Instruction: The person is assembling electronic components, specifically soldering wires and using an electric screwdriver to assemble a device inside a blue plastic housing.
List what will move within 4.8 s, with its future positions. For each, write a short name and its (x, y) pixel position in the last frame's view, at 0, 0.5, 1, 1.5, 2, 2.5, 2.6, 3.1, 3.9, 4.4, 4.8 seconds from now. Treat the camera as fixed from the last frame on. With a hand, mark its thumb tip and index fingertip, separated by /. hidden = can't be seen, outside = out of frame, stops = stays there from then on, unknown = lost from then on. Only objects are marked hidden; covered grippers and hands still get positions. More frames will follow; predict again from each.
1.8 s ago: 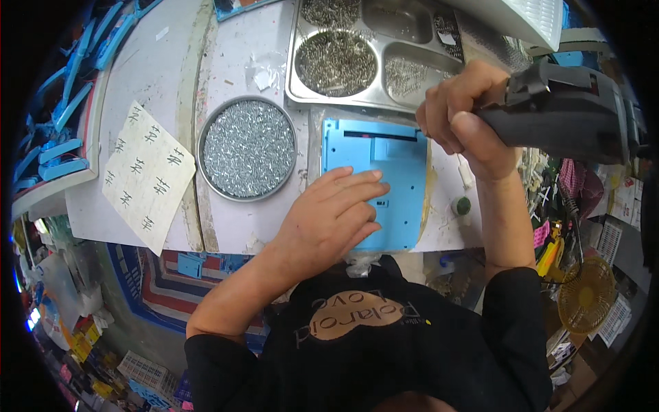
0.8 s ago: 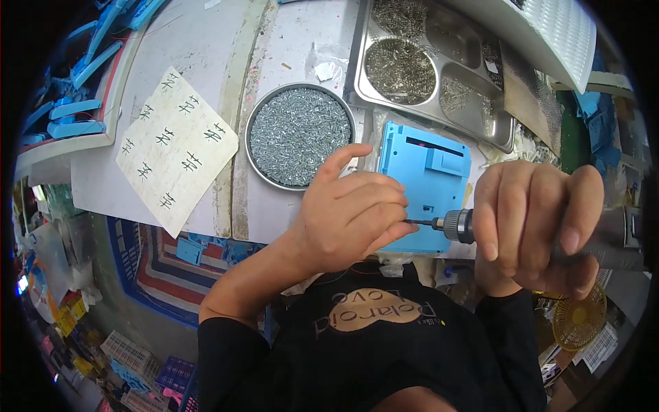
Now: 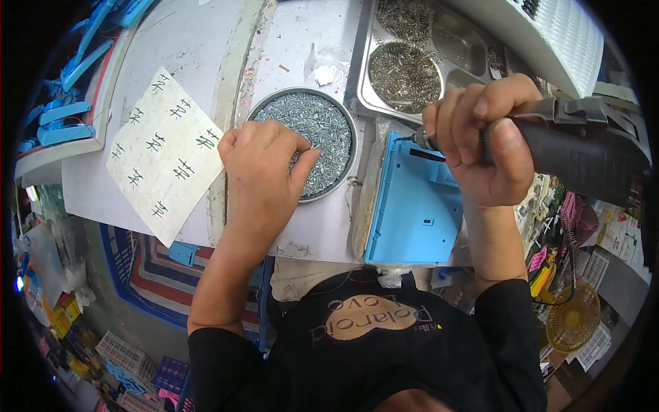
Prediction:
dark grey electric screwdriver: (551, 149) (550, 130) (560, 221) (532, 330) (507, 386) (495, 350) (490, 350) (449, 381) outside (579, 300) (571, 306)
left hand: (310, 152)/(303, 151) (311, 143)/(296, 152) (370, 195)/(369, 190) (371, 221)/(372, 221) (373, 238)/(373, 240) (346, 222)/(327, 227) (345, 226)/(326, 232) (364, 241)/(364, 235) (333, 234)/(378, 207) (422, 226)/(443, 210) (415, 225)/(435, 209)
right hand: (497, 128)/(486, 110) (470, 122)/(476, 128) (502, 208)/(485, 169) (514, 347)/(500, 282) (517, 385)/(510, 338) (448, 324)/(450, 270) (428, 322)/(439, 269) (421, 343)/(426, 290) (371, 345)/(389, 324) (550, 260)/(552, 232) (524, 271)/(519, 254)

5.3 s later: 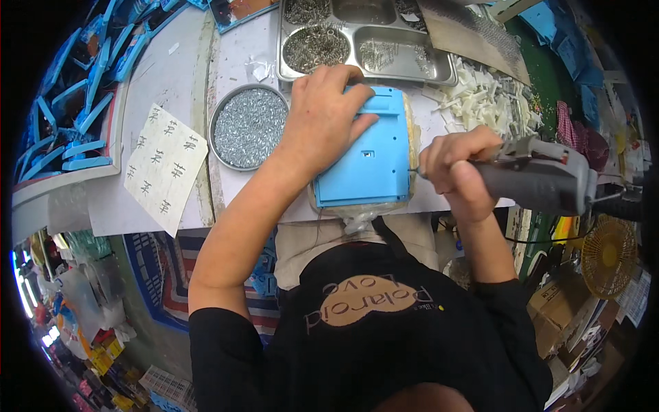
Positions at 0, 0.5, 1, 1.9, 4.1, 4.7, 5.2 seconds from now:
dark grey electric screwdriver: (515, 177) (559, 125) (542, 6) outside stops
closed blue plastic housing: (361, 147) (211, 256) hidden hidden hidden hidden hidden
open blue housing with circuit board: hidden hidden hidden (240, 59) (356, 146) stops
left hand: (370, 120)/(367, 94) (190, 264)/(171, 255) (166, 236)/(153, 238) (180, 24)/(178, 8) (326, 246)/(329, 253) (319, 217)/(322, 208) (321, 222)/(326, 211)
right hand: (454, 169)/(451, 157) (565, 86)/(545, 48) (498, 22)/outside (412, 91)/(391, 98) (334, 218)/(335, 203) (382, 202)/(379, 182) outside

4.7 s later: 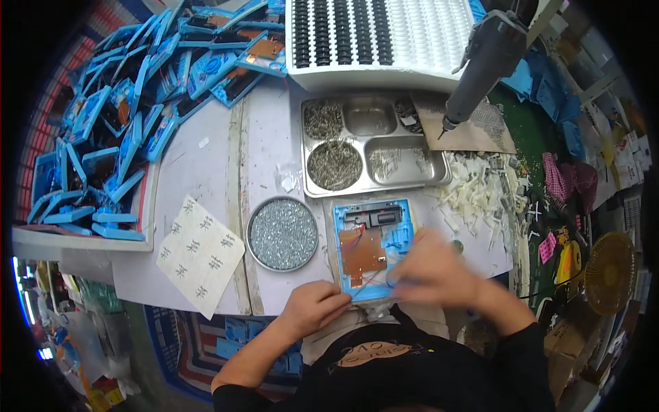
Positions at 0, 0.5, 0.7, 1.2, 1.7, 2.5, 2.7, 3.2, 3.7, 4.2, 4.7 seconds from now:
white plastic slider piece: hidden hidden hidden hidden hidden hidden hidden (531, 306) (499, 302) (455, 295) (397, 282)
left hand: (346, 307)/(348, 299) (347, 311)/(352, 302) (345, 310)/(351, 301) (343, 308)/(349, 298) (347, 305)/(351, 295) (356, 292)/(363, 279) (398, 163)/(394, 160) (396, 150)/(404, 143) (390, 176)/(392, 166) (409, 275)/(417, 265) (370, 286)/(373, 279)
right hand: (399, 294)/(396, 279) (404, 63)/(403, 55) (392, 61)/(397, 58) (446, 177)/(445, 164) (407, 280)/(404, 270) (461, 228)/(469, 221) (468, 226)/(474, 216) (522, 309)/(526, 300) (534, 327)/(549, 322) (545, 306)/(550, 299) (403, 298)/(412, 290)

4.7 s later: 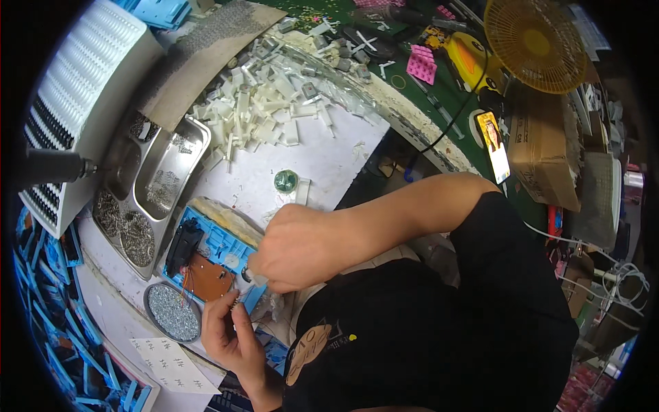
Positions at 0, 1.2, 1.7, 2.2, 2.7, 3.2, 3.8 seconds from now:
white plastic slider piece: (257, 276) (239, 281) (273, 312) (258, 246) (293, 201) (287, 218) (230, 251)
grey plastic button piece: hidden hidden hidden (282, 246) (309, 199) hidden hidden
left hand: (238, 304)/(236, 296) (239, 299)/(233, 269) (290, 316)/(291, 312) (196, 248)/(191, 223) (240, 261)/(237, 248) (254, 250)/(247, 248) (221, 270)/(214, 276)
right hand: (277, 282)/(281, 264) (252, 282)/(237, 278) (303, 319)/(266, 300) (294, 240)/(269, 228) (324, 198)/(303, 184) (317, 212)/(296, 194) (274, 229)/(241, 226)

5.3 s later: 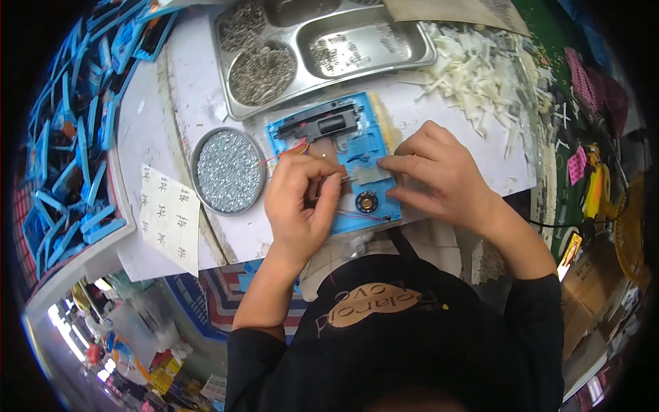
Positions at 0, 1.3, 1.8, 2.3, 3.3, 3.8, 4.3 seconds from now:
grey plastic button piece: hidden (488, 123) (451, 219) (453, 216) (456, 209) (500, 144) (506, 151)
left hand: (335, 175)/(330, 171) (402, 192)/(391, 164) (452, 181)/(445, 190) (312, 153)/(323, 154) (453, 220)/(450, 208) outside outside
right hand: (398, 193)/(386, 165) (481, 138)/(488, 115) (447, 192)/(453, 183) (433, 216)/(439, 204) (464, 223)/(462, 194) (501, 157)/(496, 130) (509, 164)/(495, 126)

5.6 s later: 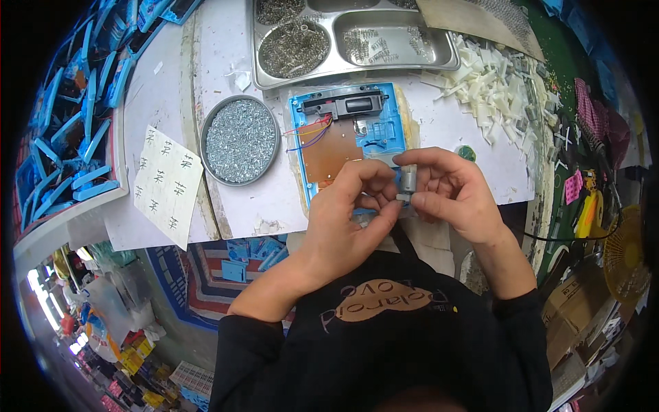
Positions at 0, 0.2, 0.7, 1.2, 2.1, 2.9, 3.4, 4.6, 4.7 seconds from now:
grey plastic button piece: (408, 180) (409, 182) (404, 190) (393, 203) (388, 133) hidden hidden (384, 131) (384, 131)
left hand: (392, 208)/(386, 172) (395, 210)/(388, 174) (379, 198)/(382, 187) (374, 204)/(377, 195) (305, 188)/(288, 168) (318, 154)/(314, 148) (333, 170)/(334, 144) (358, 133)/(357, 125) (360, 134)/(359, 126)
right hand: (413, 202)/(396, 160) (414, 204)/(397, 161) (402, 209)/(404, 172) (405, 216)/(407, 199) (397, 138)/(397, 123) (336, 137)/(323, 125) (387, 130)/(384, 119) (613, 194)/(606, 191) (611, 204)/(609, 200)

